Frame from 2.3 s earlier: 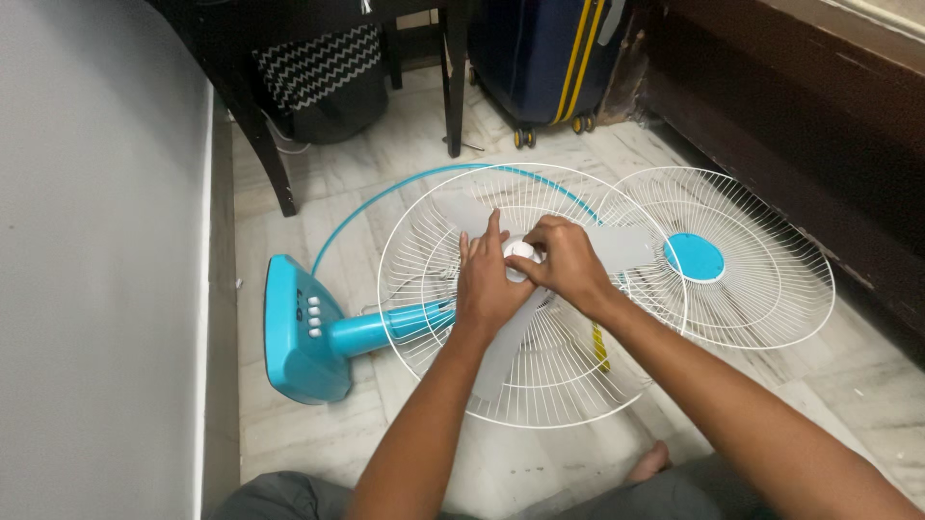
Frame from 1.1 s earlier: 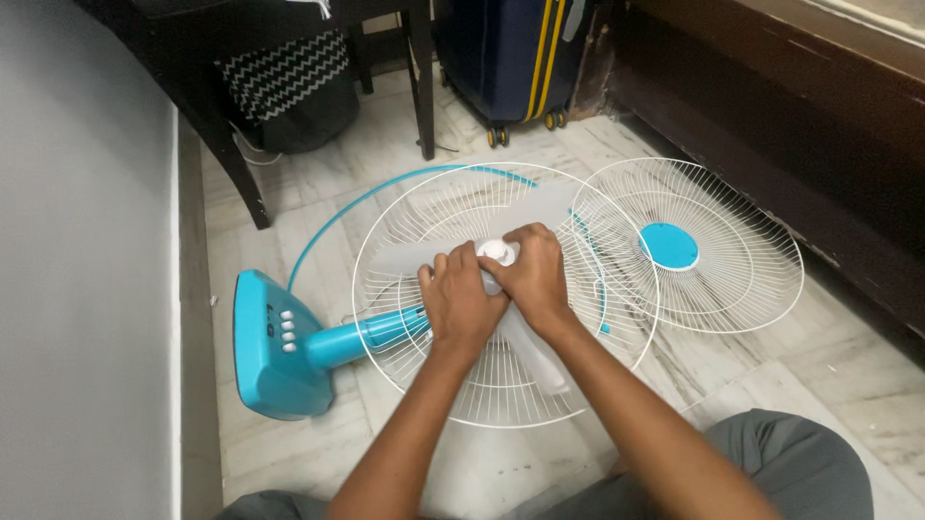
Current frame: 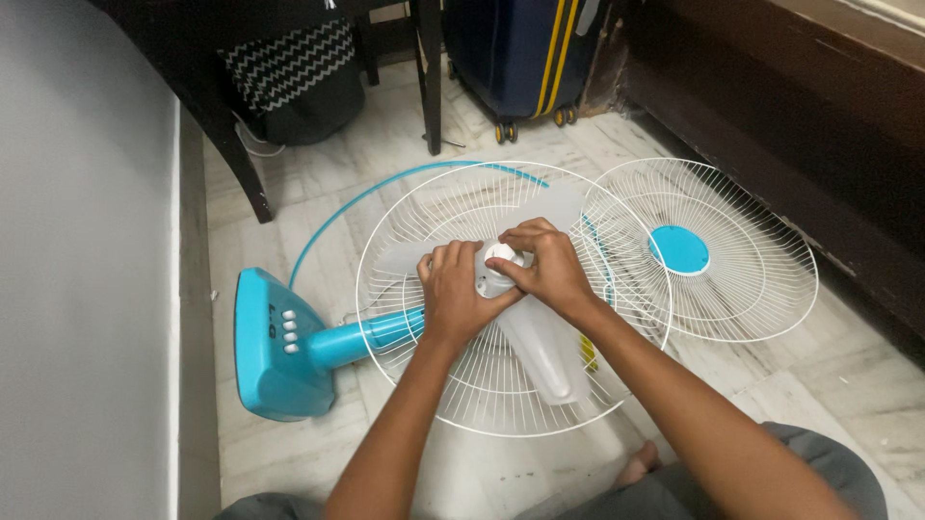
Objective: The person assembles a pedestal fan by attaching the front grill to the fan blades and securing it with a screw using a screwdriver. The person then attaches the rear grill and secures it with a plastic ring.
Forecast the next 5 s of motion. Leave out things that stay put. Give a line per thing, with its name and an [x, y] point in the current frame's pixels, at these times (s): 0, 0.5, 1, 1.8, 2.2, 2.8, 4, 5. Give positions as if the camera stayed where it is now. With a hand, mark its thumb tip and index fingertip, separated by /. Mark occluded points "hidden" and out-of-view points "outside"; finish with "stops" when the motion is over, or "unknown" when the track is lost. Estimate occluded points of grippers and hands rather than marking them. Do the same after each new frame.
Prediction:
turquoise fan body with rear grill: [429, 322] [429, 322] [429, 322] [429, 322] [429, 322] [429, 322] [429, 322] [448, 291]
translucent three-blade propeller: [500, 272] [499, 276] [499, 274] [502, 277] [500, 276] [504, 281] [505, 258] [506, 245]
white blade locking knob: [500, 259] [499, 263] [499, 260] [503, 265] [500, 264] [502, 271] [502, 239] [502, 239]
left hand: [527, 292]/[479, 249] [511, 286]/[474, 258] [526, 292]/[451, 246] [540, 307]/[458, 236] [522, 320]/[467, 218] [507, 321]/[481, 205] [517, 291]/[480, 252] [371, 277]/[360, 265]
right hand: [491, 265]/[502, 240] [486, 272]/[511, 249] [484, 252]/[519, 271] [492, 265]/[531, 269] [490, 268]/[536, 269] [494, 273]/[533, 270] [688, 313]/[680, 321] [653, 258]/[635, 265]

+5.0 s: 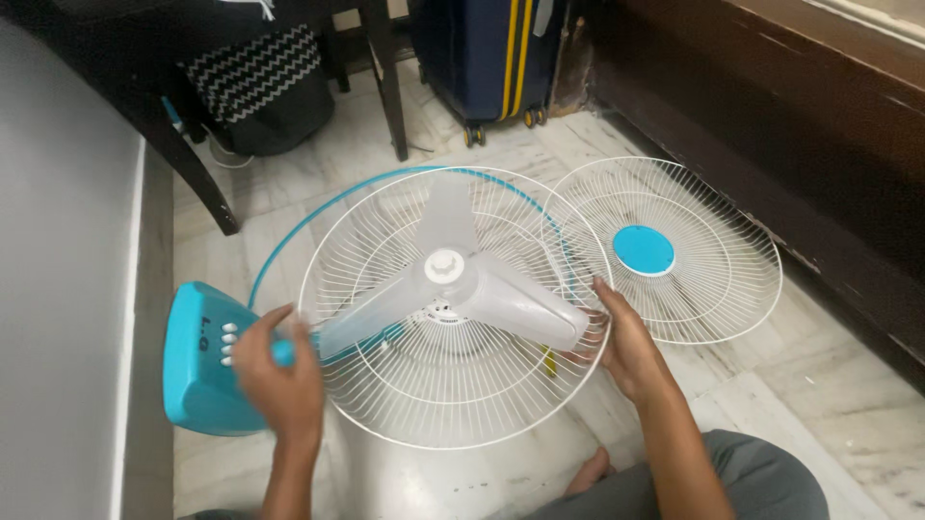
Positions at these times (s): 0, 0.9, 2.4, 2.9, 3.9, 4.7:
turquoise fan body with rear grill: [383, 334] [340, 318] [307, 252] [308, 258] [316, 261] [316, 261]
translucent three-blade propeller: [448, 277] [422, 267] [363, 194] [361, 195] [355, 189] [355, 189]
white blade locking knob: [444, 264] [422, 254] [360, 183] [358, 184] [352, 180] [352, 180]
left hand: [299, 323]/[288, 311] [274, 331]/[306, 331] [230, 280]/[246, 271] [248, 299]/[248, 285] [373, 331]/[380, 320] [435, 374]/[440, 363]
right hand: [602, 283]/[589, 286] [564, 286]/[553, 277] [477, 201]/[465, 208] [476, 197]/[465, 213] [610, 339]/[615, 308] [629, 334]/[618, 327]

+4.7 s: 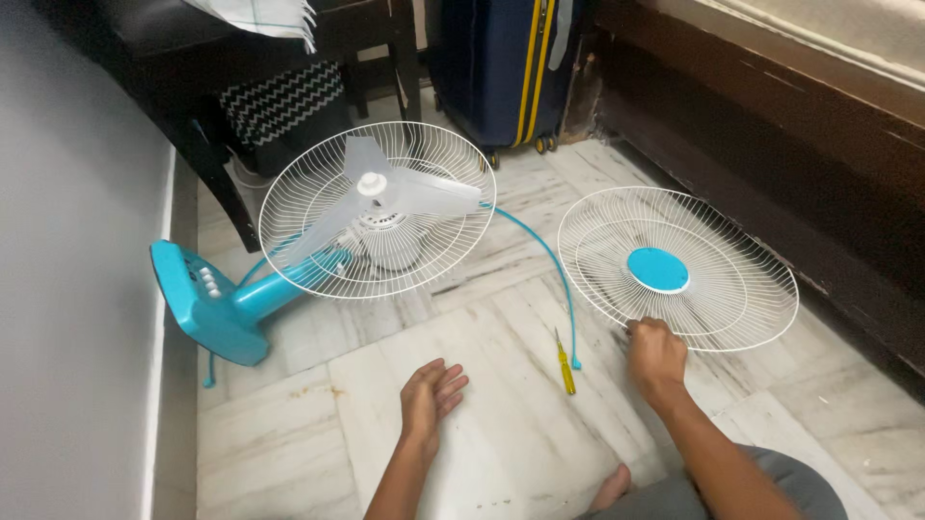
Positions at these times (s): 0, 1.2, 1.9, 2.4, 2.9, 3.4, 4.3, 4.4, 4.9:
white wire front grill: [663, 270] [482, 338] [481, 383] [479, 380] [466, 385] [466, 373] [471, 374] [474, 378] [481, 378]
round turquoise center cap: [658, 269] [467, 338] [461, 373] [463, 384] [605, 295] [506, 344] [468, 371] stops
left hand: [437, 369]/[444, 362] [363, 375]/[383, 378] [344, 386]/[365, 392] [339, 385]/[361, 389] [327, 390]/[350, 396] [324, 390]/[351, 397] [327, 390]/[354, 398] [332, 390]/[357, 398] [365, 381]/[345, 388]
right hand: [643, 339]/[631, 332] [522, 479]/[519, 475] [454, 377]/[474, 346] [478, 377]/[486, 345] [629, 307]/[635, 303] [536, 347]/[532, 345] [571, 319]/[554, 328] [591, 309]/[569, 322] [582, 320]/[575, 319]

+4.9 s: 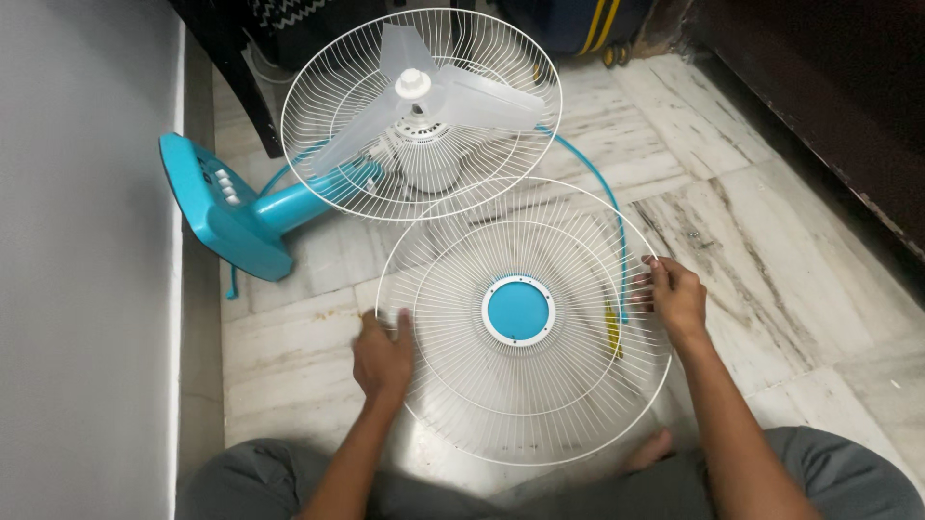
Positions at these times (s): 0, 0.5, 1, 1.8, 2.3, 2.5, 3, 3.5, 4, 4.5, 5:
left hand: [402, 310]/[380, 314] [524, 326]/[524, 314] [519, 327]/[527, 314] [506, 336]/[521, 327] [512, 338]/[525, 328] [519, 334]/[526, 325] [511, 337]/[525, 328] [507, 337]/[524, 328] [523, 332]/[525, 324] [534, 328]/[516, 328] [531, 326]/[517, 324]

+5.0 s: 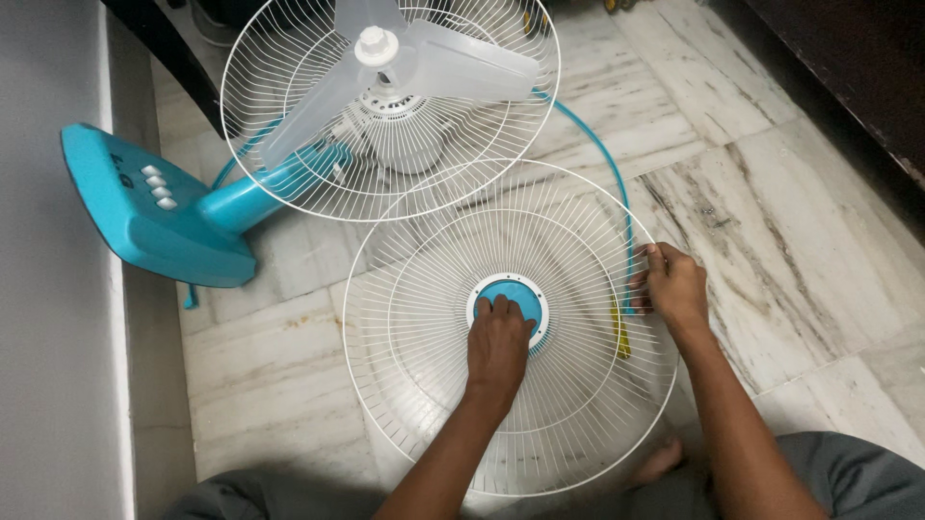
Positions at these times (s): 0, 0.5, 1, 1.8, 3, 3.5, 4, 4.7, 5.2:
left hand: [529, 323]/[513, 320] [524, 327]/[515, 322] [526, 327]/[514, 322] [511, 335]/[510, 308] [508, 340]/[511, 303] [507, 335]/[510, 303] [507, 337]/[509, 303] [506, 334]/[512, 312] [519, 326]/[511, 312]
right hand: [650, 246]/[635, 254] [644, 247]/[630, 255] [643, 246]/[630, 255] [646, 248]/[641, 254] [647, 247]/[637, 255] [650, 247]/[639, 256] [650, 249]/[639, 256] [652, 249]/[645, 259] [691, 256]/[702, 251]

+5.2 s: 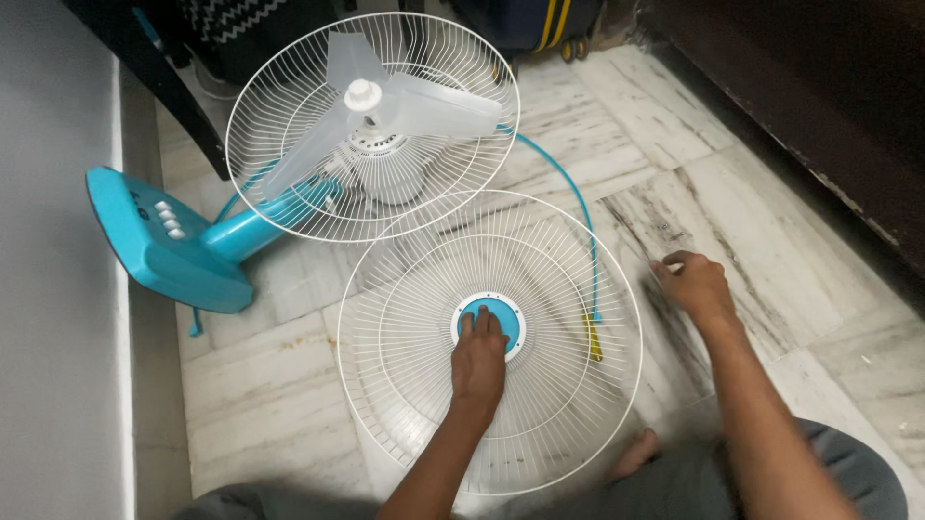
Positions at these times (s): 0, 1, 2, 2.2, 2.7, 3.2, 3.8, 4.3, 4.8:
yellow screwdriver: [593, 329] [601, 329] [679, 242] [670, 234] [667, 230] [677, 225] [616, 259] [613, 244] [619, 237]
left hand: [501, 338]/[492, 326] [507, 337]/[492, 320] [508, 337]/[492, 319] [507, 336]/[492, 316] [505, 338]/[490, 314] [510, 337]/[492, 318] [508, 347]/[510, 318] [506, 344]/[508, 316] [498, 352]/[506, 336]
right hand: [654, 265]/[665, 261] [609, 348]/[620, 336] [677, 258]/[678, 250] [670, 243]/[672, 226] [665, 233]/[666, 225] [665, 217]/[666, 213] [605, 262]/[615, 264] [601, 249]/[610, 253] [602, 245]/[608, 249]

